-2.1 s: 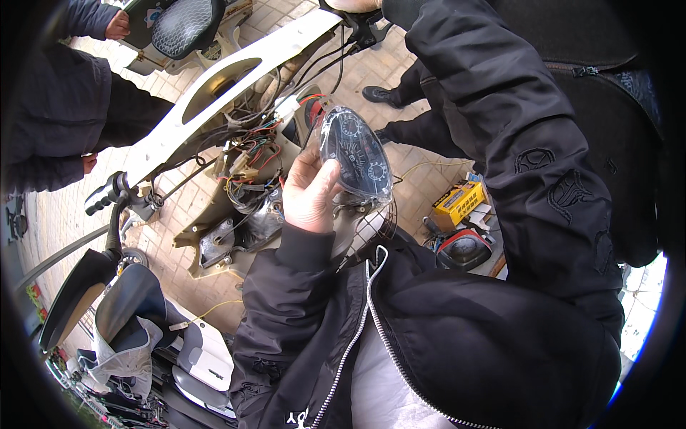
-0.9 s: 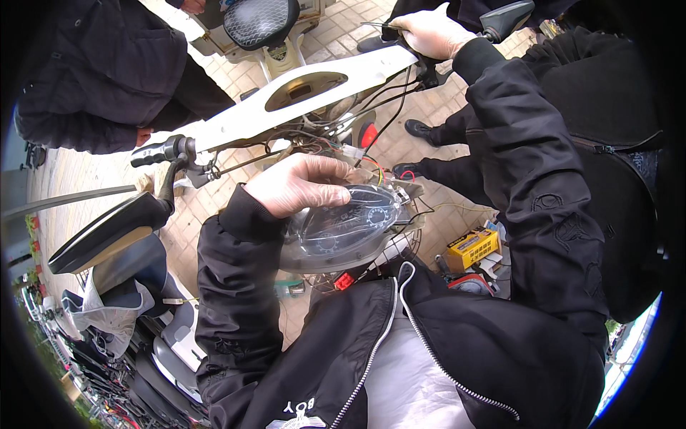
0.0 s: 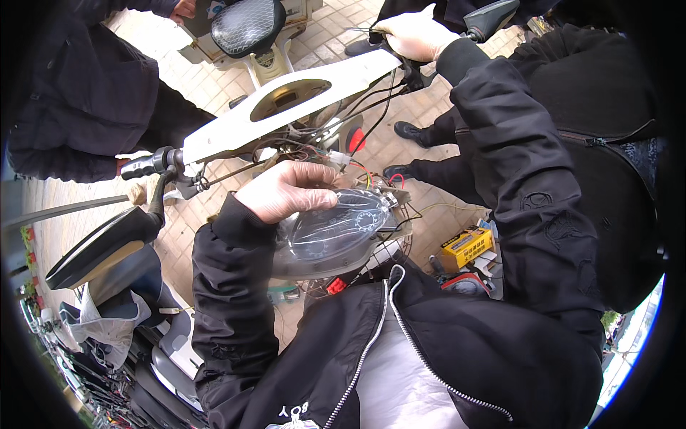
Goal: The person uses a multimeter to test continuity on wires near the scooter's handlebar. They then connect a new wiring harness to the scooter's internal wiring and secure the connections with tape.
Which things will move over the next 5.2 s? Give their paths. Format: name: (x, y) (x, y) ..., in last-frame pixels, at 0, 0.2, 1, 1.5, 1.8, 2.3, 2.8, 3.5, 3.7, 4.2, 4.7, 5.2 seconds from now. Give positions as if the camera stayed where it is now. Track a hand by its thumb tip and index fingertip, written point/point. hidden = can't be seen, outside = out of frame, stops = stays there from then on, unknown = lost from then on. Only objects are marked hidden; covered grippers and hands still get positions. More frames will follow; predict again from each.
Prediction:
clear oval speedometer panel: (338, 225) (338, 225) (339, 226) (363, 219) (362, 222) (352, 225) (366, 223) (366, 223) (366, 223) (366, 223) hidden hidden
short black jumper wire: (367, 29) (367, 31) (362, 32) (364, 27) (364, 28) (373, 152) (380, 142) (376, 141) (370, 151) (377, 164) (391, 165) (393, 171)
left hand: (337, 200)/(344, 185) (335, 201)/(344, 186) (333, 202)/(343, 185) (338, 244)/(352, 214) (344, 250)/(355, 227) (365, 254)/(372, 233) (338, 193)/(330, 176) (330, 159)/(338, 151) (332, 162)/(330, 152) (346, 171)/(336, 155) (353, 172)/(345, 160) (350, 174)/(346, 156)
right hand: (386, 32)/(376, 25) (386, 33)/(373, 26) (383, 37)/(372, 30) (387, 32)/(375, 24) (393, 36)/(377, 29) (369, 172)/(372, 156) (369, 172)/(363, 180) (366, 169)/(357, 177) (363, 173)/(354, 181) (365, 177)/(356, 179) (372, 181)/(366, 177) (370, 184)/(362, 182)

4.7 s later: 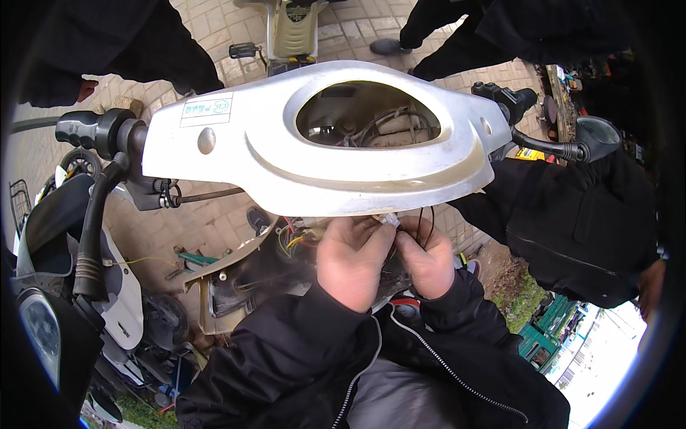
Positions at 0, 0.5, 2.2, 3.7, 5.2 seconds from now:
short black jumper wire: (426, 225) (431, 241) (436, 221) (439, 233) (543, 322)
white connector with colored wires: (388, 220) hidden (402, 235) (397, 226) (453, 337)
left hand: (389, 228)/(381, 204) (389, 235)/(388, 204) (383, 217)/(384, 213) (372, 211)/(386, 202) (432, 308)/(447, 284)
right hand: (398, 236)/(390, 225) (399, 245)/(389, 237) (404, 243)/(393, 240) (406, 248)/(398, 242) (548, 327)/(503, 304)

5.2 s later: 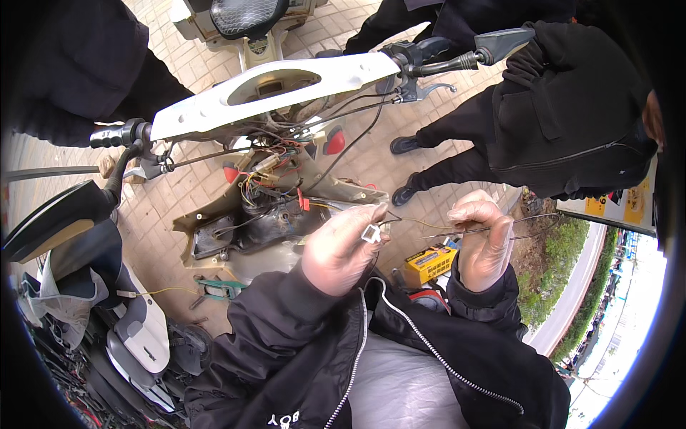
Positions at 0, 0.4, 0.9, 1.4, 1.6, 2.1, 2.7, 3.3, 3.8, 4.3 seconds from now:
short black jumper wire: (504, 222) (482, 289) (457, 308) (460, 297) (460, 292) (462, 285) (463, 292) (460, 280) (465, 288) (456, 294)
left hand: (382, 239)/(383, 208) (382, 247)/(384, 216) (376, 250)/(378, 219) (377, 250)/(379, 219) (375, 248)/(378, 221) (377, 249)/(381, 223) (377, 250)/(380, 222) (375, 250)/(375, 224) stops
right hand: (508, 224)/(450, 216) (414, 265)/(415, 252) (399, 271)/(399, 255) (397, 258)/(399, 246) (396, 259)/(401, 247) (397, 262)/(403, 248) (394, 259)/(400, 249) (392, 263)/(398, 247) (392, 259)/(399, 244) (387, 262)/(390, 252)

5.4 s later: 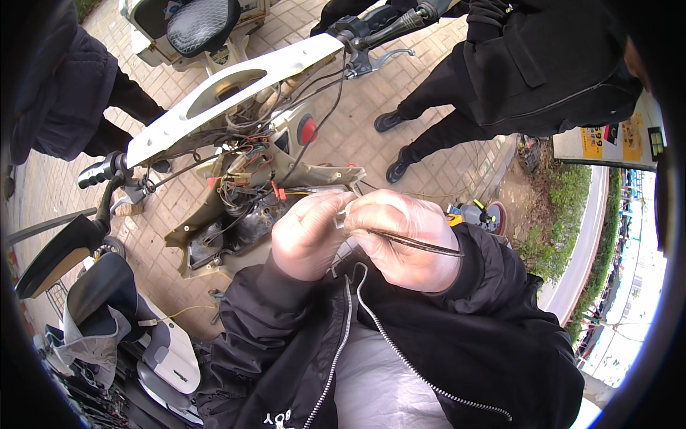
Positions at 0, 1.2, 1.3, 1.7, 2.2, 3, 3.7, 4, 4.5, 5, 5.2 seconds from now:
short black jumper wire: (420, 243) (348, 118) (349, 120) (304, 147) (303, 139) (315, 118) (320, 125) (415, 47) (313, 17) (320, 18) (320, 40)
white connector with colored wires: (341, 219) (319, 132) (320, 133) (291, 154) (284, 149) (288, 144) stops
left hand: (354, 226)/(345, 196) (264, 128)/(278, 125) (266, 129)/(277, 123) (261, 143)/(274, 142) (272, 139)/(286, 137) (283, 150)/(286, 138) (260, 156)/(271, 147) (236, 227)/(246, 205) (251, 247)/(263, 229) (254, 220)/(265, 208) (247, 213)/(257, 201)
right hand: (361, 233)/(356, 218) (325, 148)/(319, 158) (326, 148)/(320, 158) (307, 164)/(313, 165) (307, 161)/(318, 162) (301, 147)/(305, 162) (318, 151)/(313, 154) (387, 59)/(380, 57) (338, 19)/(334, 18) (335, 15)/(328, 13) (329, 16)/(314, 10)

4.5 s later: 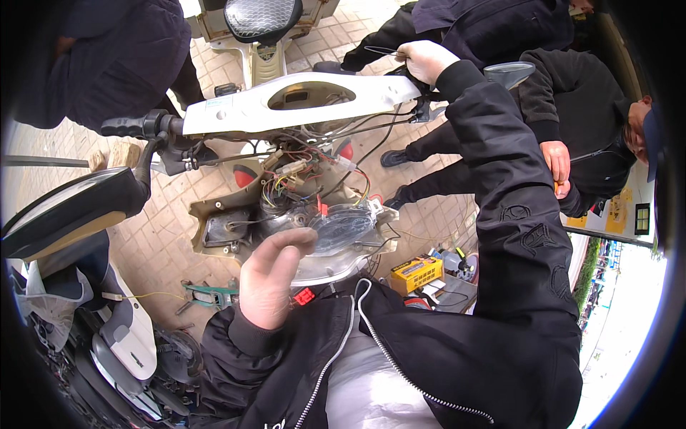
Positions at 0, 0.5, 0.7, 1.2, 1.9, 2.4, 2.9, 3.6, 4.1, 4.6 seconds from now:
short black jumper wire: (381, 50) (391, 56) (386, 76) (372, 133) stops
left hand: (294, 250)/(307, 235) (300, 225)/(308, 216) (294, 217)/(301, 208) (329, 173)/(336, 151) (341, 166)/(343, 155) (346, 162)/(349, 156) (347, 160)/(351, 155) (347, 165)/(350, 154) (346, 164)/(349, 150) (344, 161)/(350, 144)
right hand: (403, 61)/(397, 58) (406, 58)/(398, 53) (416, 64)/(404, 52) (360, 153)/(355, 154) (357, 163)/(354, 172) (362, 153)/(358, 166) (361, 156)/(352, 166) (359, 159)/(349, 165) (371, 162)/(360, 170) (366, 158)/(356, 169)

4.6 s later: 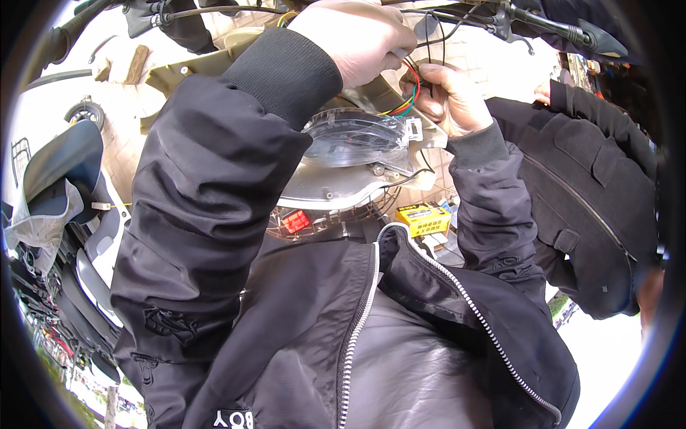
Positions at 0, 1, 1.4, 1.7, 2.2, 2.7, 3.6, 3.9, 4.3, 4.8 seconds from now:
clear oval speedometer panel: (356, 138) (356, 138) (367, 151) (359, 151) (350, 159) stops
short black jumper wire: (435, 38) (439, 51) (435, 51) (443, 54) (439, 56) (426, 51) (405, 40) (399, 53) (411, 46) (410, 48)
white connector with colored wires: (401, 53) (389, 56) (385, 57) (385, 57) (368, 61) (357, 66) (361, 68) (361, 70) (361, 72) (374, 74)
left hand: (397, 57)/(408, 39) (373, 58)/(376, 46) (334, 148)/(335, 115) (352, 136)/(361, 105) (366, 78)/(371, 47) (370, 75)/(379, 54) (373, 74)/(384, 56) (374, 76)/(383, 58) (367, 75)/(384, 58) (372, 81)/(386, 67)
right hand: (424, 66)/(407, 76) (407, 85)/(399, 80) (407, 83)/(396, 81) (416, 77)/(402, 73) (416, 79)/(404, 97) (409, 88)/(398, 88) (405, 80)/(394, 83) (405, 88)/(402, 85) (403, 82)/(390, 90) (396, 78)/(384, 84)

